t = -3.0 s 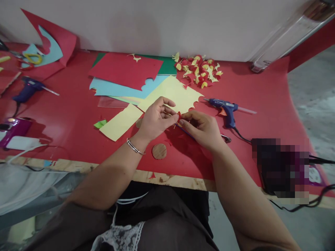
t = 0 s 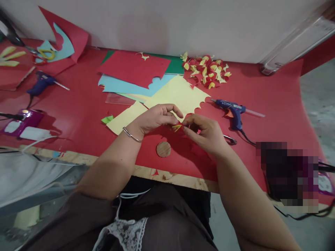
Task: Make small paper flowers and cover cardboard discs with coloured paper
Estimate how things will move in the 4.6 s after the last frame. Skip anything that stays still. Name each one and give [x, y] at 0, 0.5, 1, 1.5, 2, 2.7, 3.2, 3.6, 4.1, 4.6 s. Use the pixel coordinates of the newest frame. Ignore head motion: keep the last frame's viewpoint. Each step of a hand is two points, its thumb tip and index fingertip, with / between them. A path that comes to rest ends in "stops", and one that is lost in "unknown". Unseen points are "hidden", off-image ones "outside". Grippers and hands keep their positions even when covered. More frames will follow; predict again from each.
small red paper flower: [178, 125] [176, 127] [176, 128] [182, 121] [185, 118] [183, 120] [181, 123] [182, 123] [183, 122] [183, 117]
left hand: [179, 123]/[181, 118] [177, 129]/[180, 123] [182, 124]/[183, 119] [182, 116]/[184, 108] [183, 119]/[180, 117] [178, 122]/[179, 122] [176, 124]/[177, 127] [178, 124]/[179, 127] [178, 124]/[179, 126] [183, 118]/[180, 116]
right hand: [185, 128]/[182, 128] [182, 132]/[178, 130] [183, 133]/[181, 132] [187, 127]/[186, 125] [191, 125]/[187, 122] [190, 126]/[186, 125] [187, 129]/[183, 128] [188, 129]/[184, 127] [187, 127]/[184, 127] [187, 122]/[185, 121]

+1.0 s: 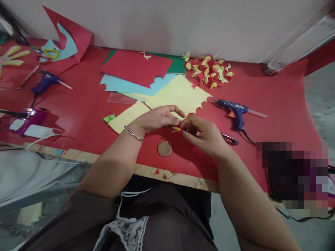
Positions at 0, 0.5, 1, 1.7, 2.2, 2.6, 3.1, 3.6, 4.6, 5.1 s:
small red paper flower: [177, 128] [183, 120] [186, 118] [185, 119] [183, 123] [183, 122] [184, 122] [185, 116] [188, 113] [187, 114]
left hand: [184, 124]/[185, 119] [184, 115]/[185, 107] [184, 119]/[182, 117] [180, 121]/[180, 121] [178, 124]/[178, 126] [179, 124]/[180, 126] [180, 123]/[181, 125] [185, 117]/[181, 115] [187, 116]/[181, 112] [187, 116]/[181, 111]
right hand: [184, 133]/[183, 131] [189, 127]/[187, 125] [192, 124]/[189, 121] [191, 126]/[187, 124] [188, 128]/[185, 128] [189, 128]/[186, 127] [189, 127]/[185, 126] [189, 122]/[187, 120] [192, 118]/[190, 116] [190, 120]/[188, 118]

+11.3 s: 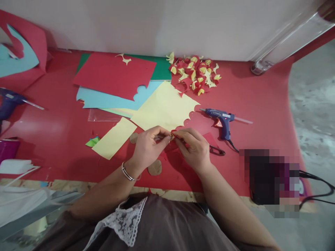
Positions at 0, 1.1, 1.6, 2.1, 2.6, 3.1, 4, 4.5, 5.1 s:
small red paper flower: [172, 134] [173, 134] [171, 134] [172, 133] [170, 133] [168, 128] stops
blue hot glue gun: [222, 117] [222, 117] [222, 117] [222, 117] [222, 117] [221, 117] [197, 120] [195, 120] [193, 121]
left hand: [170, 137]/[171, 137] [169, 137]/[171, 140] [167, 136]/[169, 139] [168, 135]/[169, 138] [165, 134]/[166, 135] [168, 133]/[163, 133] [167, 130]/[159, 129] [165, 131]/[160, 131] [167, 131]/[162, 133]
right hand: [177, 136]/[171, 135] [177, 136]/[171, 137] [175, 136]/[171, 138] [176, 135]/[170, 135] [186, 131]/[183, 125] [214, 125]/[221, 121] [199, 132]/[203, 128] [198, 132]/[200, 132] [198, 132]/[199, 134]

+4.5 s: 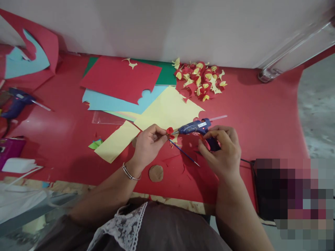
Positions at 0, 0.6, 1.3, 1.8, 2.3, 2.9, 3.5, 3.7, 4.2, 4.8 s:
small red paper flower: [170, 132] [170, 133] [170, 133] [169, 132] [169, 132] [160, 125] [165, 132] [166, 133] [165, 131] [163, 129]
blue hot glue gun: [199, 128] [198, 128] [198, 128] [198, 128] [198, 128] [213, 124] [219, 128] stops
left hand: [168, 137]/[164, 136] [171, 137]/[165, 138] [170, 137]/[165, 138] [169, 137]/[164, 137] [168, 136]/[164, 137] [160, 127]/[154, 128] [166, 135]/[159, 133] [166, 135]/[160, 134] [166, 134]/[160, 133] [163, 132]/[158, 132]
right hand: [202, 139]/[204, 139] [202, 140]/[203, 141] [202, 140]/[203, 142] [203, 140]/[203, 142] [203, 139]/[203, 142] [213, 135]/[215, 137] [181, 144]/[180, 144] [175, 145]/[172, 145] [175, 145]/[172, 145] [167, 144]/[160, 145]

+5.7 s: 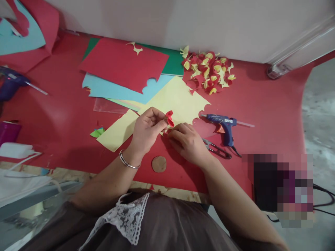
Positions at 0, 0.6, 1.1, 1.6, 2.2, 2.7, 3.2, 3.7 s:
small red paper flower: [170, 119] [176, 123] [181, 128] [182, 128] [179, 127] [178, 121] [198, 70] hidden
small yellow paper petal: [167, 130] [187, 128] [183, 131] [183, 132] [181, 129] [179, 121] hidden hidden
left hand: [174, 119]/[164, 121] [174, 127]/[170, 126] [174, 130]/[176, 131] [174, 130]/[177, 133] [174, 131]/[173, 130] [181, 123]/[172, 123] [198, 80]/[199, 79] [169, 85]/[170, 80]
right hand: [170, 138]/[169, 140] [192, 130]/[192, 134] [189, 131]/[189, 135] [188, 133]/[188, 136] [189, 128]/[189, 132] [198, 125]/[197, 131] [212, 129]/[209, 135] [220, 127]/[216, 132]

